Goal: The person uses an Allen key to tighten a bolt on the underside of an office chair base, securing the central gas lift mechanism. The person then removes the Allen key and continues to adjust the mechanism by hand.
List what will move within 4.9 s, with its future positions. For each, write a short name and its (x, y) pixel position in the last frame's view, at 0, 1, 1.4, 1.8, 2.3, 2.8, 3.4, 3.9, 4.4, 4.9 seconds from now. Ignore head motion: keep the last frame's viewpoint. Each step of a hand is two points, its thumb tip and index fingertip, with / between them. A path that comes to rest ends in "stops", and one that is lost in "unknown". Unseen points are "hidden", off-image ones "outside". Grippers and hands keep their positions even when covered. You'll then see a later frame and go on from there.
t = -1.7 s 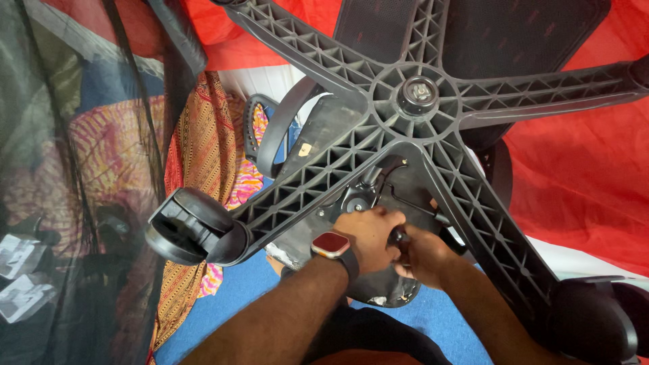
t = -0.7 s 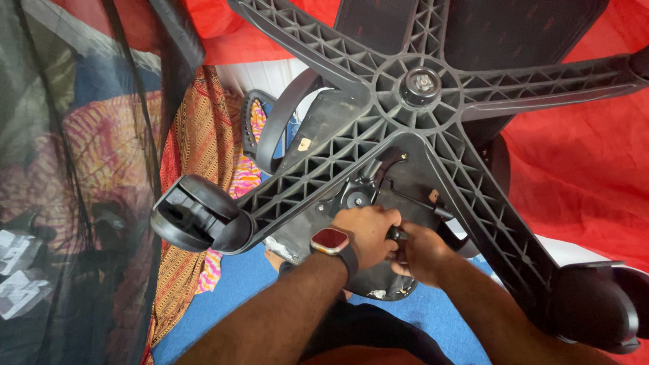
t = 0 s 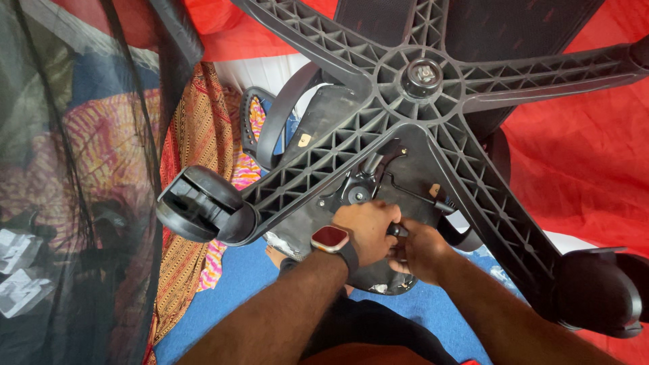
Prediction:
black-handled hex driver: (396, 232) (397, 234) (399, 240) (397, 236) (397, 237) (396, 235) (399, 239) (396, 241) (391, 245) (390, 244)
left hand: (392, 243)/(392, 220) (393, 246)/(389, 223) (390, 249)/(406, 227) (390, 244)/(397, 223) (389, 248)/(401, 223) (394, 245)/(393, 228) (392, 248)/(402, 227) (399, 253)/(394, 231) (393, 257)/(392, 233) (395, 256)/(385, 237)
right hand: (402, 220)/(386, 231) (402, 220)/(385, 231) (403, 225)/(387, 235) (402, 222)/(388, 235) (404, 222)/(390, 236) (403, 223)/(387, 234) (401, 228)/(386, 237) stops

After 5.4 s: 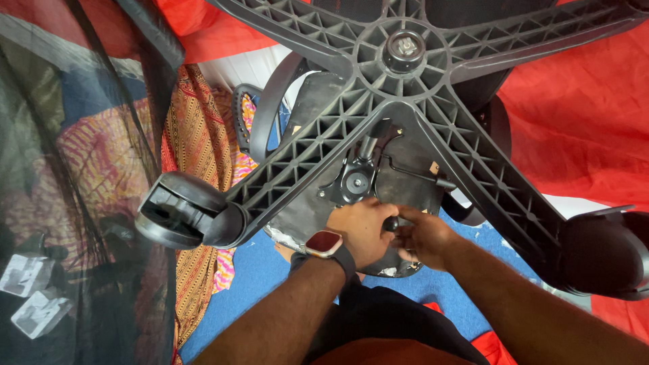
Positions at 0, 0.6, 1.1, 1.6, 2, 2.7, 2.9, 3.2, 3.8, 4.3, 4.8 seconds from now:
black-handled hex driver: (393, 224) (394, 223) (400, 216) stops
left hand: (388, 237)/(394, 212) (390, 235)/(398, 207) (392, 232)/(397, 208) (392, 232)/(395, 213) (397, 238)/(398, 208) (397, 231)/(395, 207) (396, 237)/(401, 201) (395, 233)/(400, 211) stops
right hand: (401, 209)/(386, 215) (402, 208)/(387, 212) (406, 202)/(394, 210) (407, 201)/(393, 212) (409, 202)/(397, 217) (408, 199)/(394, 208) (411, 199)/(396, 212) (411, 203)/(398, 212) (405, 202)/(389, 210) stops

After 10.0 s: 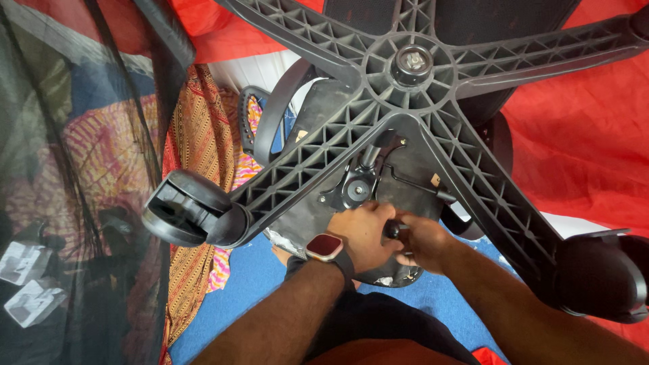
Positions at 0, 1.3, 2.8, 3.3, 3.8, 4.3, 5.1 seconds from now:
black-handled hex driver: (393, 229) (398, 240) (403, 228) (406, 232) (404, 227) (404, 227) (397, 235)
left hand: (397, 247)/(389, 214) (395, 254)/(391, 229) (401, 244)/(390, 225) (392, 248)/(400, 223) (399, 242)/(389, 219) (392, 244)/(396, 220) (400, 252)/(387, 222)

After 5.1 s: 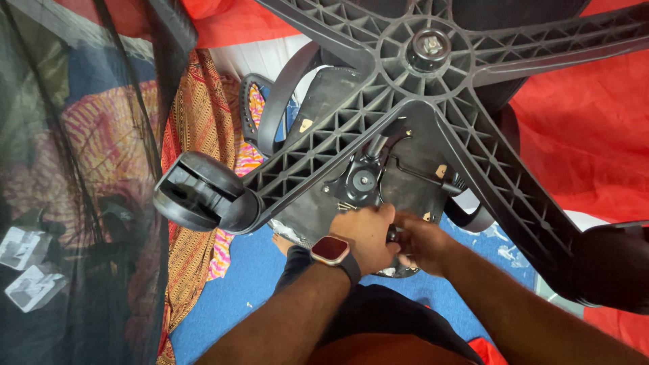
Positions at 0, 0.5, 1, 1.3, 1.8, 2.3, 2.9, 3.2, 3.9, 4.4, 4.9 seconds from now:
black-handled hex driver: (392, 234) (400, 228) (406, 221) (402, 222) (402, 226) (403, 225) (405, 223) (406, 225) (405, 224) (404, 219) (403, 218)
left hand: (395, 251)/(383, 221) (400, 237)/(388, 218) (402, 245)/(391, 216) (400, 239)/(386, 216) (394, 243)/(388, 215) (391, 240)/(395, 214) (396, 245)/(394, 210) (393, 240)/(396, 215) (390, 239)/(394, 215) (395, 236)/(393, 209) (393, 232)/(395, 211)
right hand: (396, 219)/(384, 219) (400, 214)/(385, 219) (403, 202)/(388, 213) (405, 206)/(386, 212) (399, 206)/(385, 225) (401, 205)/(390, 222) (411, 205)/(393, 216) stops

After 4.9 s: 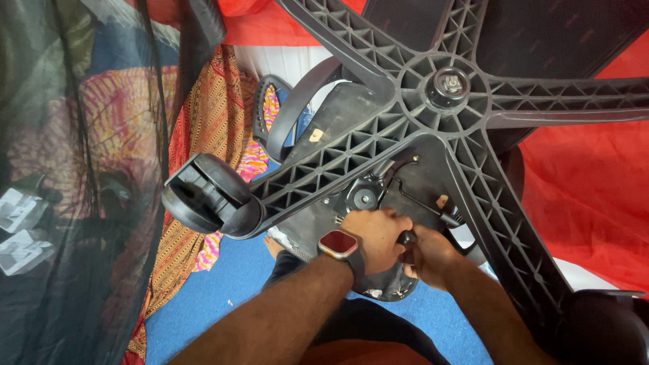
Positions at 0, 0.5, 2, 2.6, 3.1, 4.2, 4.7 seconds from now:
left hand: (398, 249)/(401, 230) (396, 250)/(410, 234) (394, 258)/(410, 232) (399, 271)/(414, 237) (395, 262)/(405, 234) (394, 246)/(403, 232) (396, 255)/(395, 229)
right hand: (411, 226)/(399, 239) (412, 226)/(396, 235) (407, 224)/(391, 233) (409, 227)/(395, 233) (406, 224)/(393, 233) (404, 224)/(394, 233) (410, 227)/(392, 224)

